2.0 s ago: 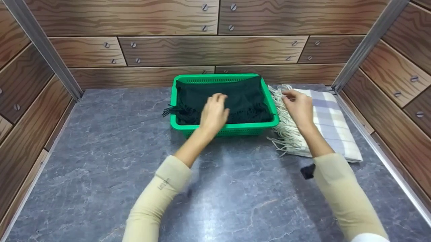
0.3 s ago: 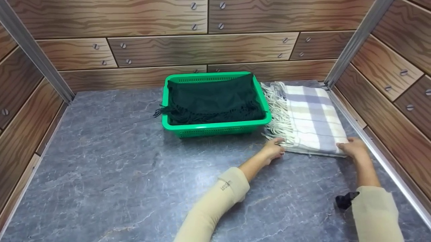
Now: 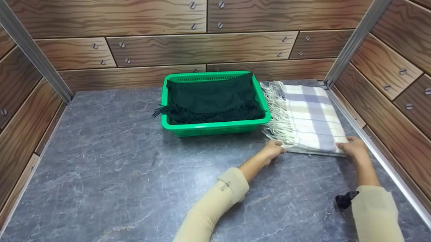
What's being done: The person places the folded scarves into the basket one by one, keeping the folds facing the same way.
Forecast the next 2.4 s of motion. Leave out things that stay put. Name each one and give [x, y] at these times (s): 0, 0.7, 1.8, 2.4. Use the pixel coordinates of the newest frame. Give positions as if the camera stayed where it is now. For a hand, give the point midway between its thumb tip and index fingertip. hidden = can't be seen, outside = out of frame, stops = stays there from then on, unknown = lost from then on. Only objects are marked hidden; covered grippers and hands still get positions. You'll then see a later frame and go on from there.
white and lavender plaid fringed scarf: [307, 118] [309, 123] [311, 128] [312, 130]
left hand: [288, 151] [290, 151] [283, 146] [274, 139]

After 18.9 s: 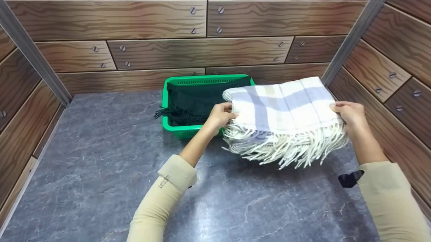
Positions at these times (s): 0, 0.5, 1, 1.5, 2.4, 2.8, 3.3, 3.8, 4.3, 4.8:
white and lavender plaid fringed scarf: [284, 118] [280, 117] [274, 116] [268, 115] [255, 113] [251, 112] [246, 111] [241, 109] [238, 107] [234, 107]
left hand: [241, 112] [237, 111] [231, 110] [225, 108] [213, 106] [209, 106] [204, 105] [201, 104] [197, 103] [193, 103]

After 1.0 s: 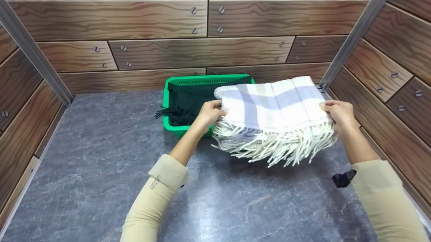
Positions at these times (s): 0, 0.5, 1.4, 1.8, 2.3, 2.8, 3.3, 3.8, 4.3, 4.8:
white and lavender plaid fringed scarf: [275, 116] [269, 115] [256, 113] [252, 111] [247, 111] [242, 109] [239, 107] [235, 107] [233, 107] [231, 106]
left hand: [232, 110] [226, 108] [214, 106] [210, 106] [205, 105] [201, 104] [198, 103] [194, 103] [192, 103] [190, 104]

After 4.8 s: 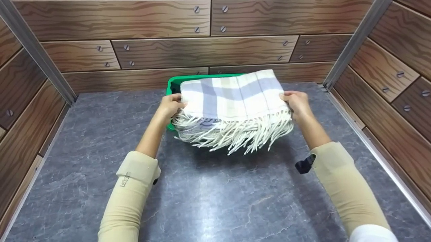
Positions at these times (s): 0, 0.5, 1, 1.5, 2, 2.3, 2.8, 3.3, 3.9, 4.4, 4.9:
white and lavender plaid fringed scarf: [234, 106] [231, 105] [229, 103] [227, 101] [224, 99] [223, 100] [221, 101] stops
left hand: [193, 103] [191, 103] [189, 100] [187, 98] [185, 94] [184, 96] [182, 98] [182, 99] [182, 101] stops
right hand: [284, 99] [281, 97] [278, 94] [275, 92] [272, 92] [270, 93] [267, 94] [268, 96] stops

